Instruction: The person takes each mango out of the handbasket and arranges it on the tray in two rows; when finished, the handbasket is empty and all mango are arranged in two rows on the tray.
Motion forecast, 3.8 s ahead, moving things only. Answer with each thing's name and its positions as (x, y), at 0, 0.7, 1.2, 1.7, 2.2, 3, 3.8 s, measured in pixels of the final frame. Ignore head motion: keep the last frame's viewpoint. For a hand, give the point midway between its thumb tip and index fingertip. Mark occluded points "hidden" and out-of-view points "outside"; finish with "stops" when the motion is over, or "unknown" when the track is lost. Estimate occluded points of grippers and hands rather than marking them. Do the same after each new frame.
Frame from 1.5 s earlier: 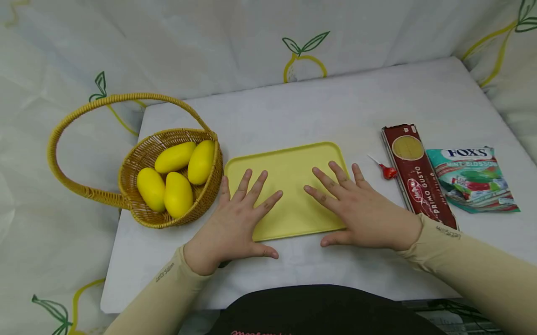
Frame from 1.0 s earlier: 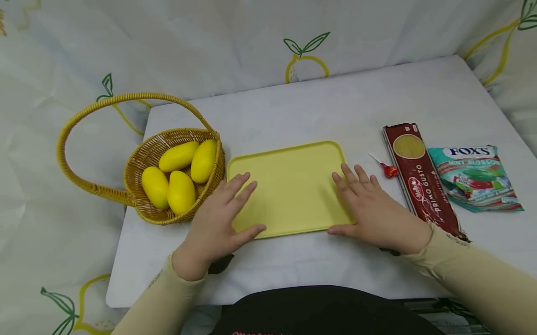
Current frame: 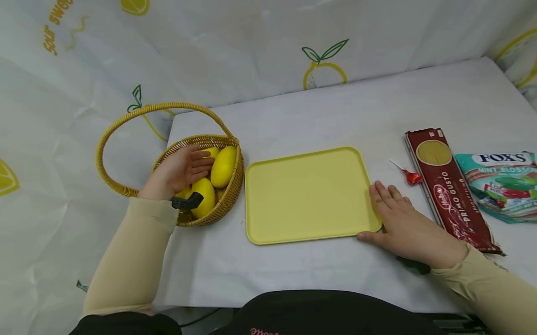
yellow mango: (223, 167) (224, 168) (223, 165) (213, 154) (290, 172) (347, 168) (348, 166)
left hand: (208, 149) (224, 161) (225, 159) (214, 150) (289, 170) (352, 161) (343, 160)

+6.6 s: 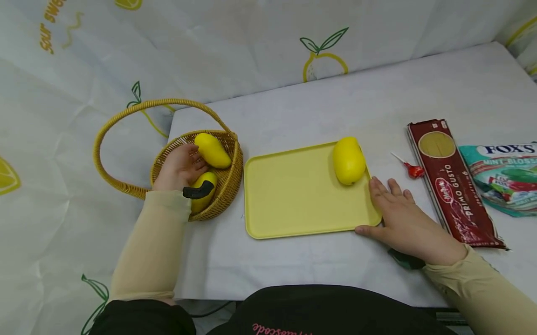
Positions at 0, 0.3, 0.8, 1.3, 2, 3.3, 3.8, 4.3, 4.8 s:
yellow mango: (212, 151) (221, 154) (224, 156) (212, 145) (254, 169) (274, 169) stops
left hand: (202, 146) (217, 144) (225, 148) (211, 138) (250, 160) (272, 157) (266, 158) (238, 158) (198, 156)

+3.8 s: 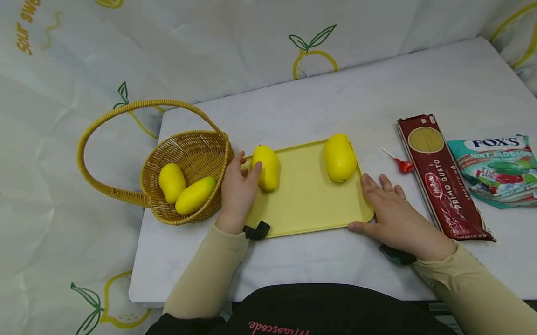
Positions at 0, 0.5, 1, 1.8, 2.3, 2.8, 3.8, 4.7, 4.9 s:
yellow mango with greenish tip: (196, 195) (196, 195) (196, 195) (196, 195) (196, 198) (193, 190) (256, 177) (314, 202) (314, 204)
left hand: (258, 157) (229, 158) (188, 157) (206, 173) (206, 192) (201, 184) (256, 178) (314, 199) (314, 201)

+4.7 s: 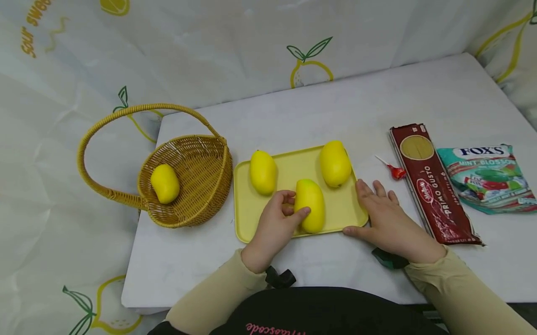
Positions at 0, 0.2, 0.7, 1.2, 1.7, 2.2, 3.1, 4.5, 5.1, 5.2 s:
yellow mango: (165, 183) (165, 183) (165, 183) (165, 183) (165, 183) (165, 183) (178, 177) (215, 160) (197, 151) (197, 152)
left hand: (310, 203) (310, 204) (303, 205) (242, 188) (142, 165) (137, 164) (158, 164) (213, 157) (190, 146) (188, 147)

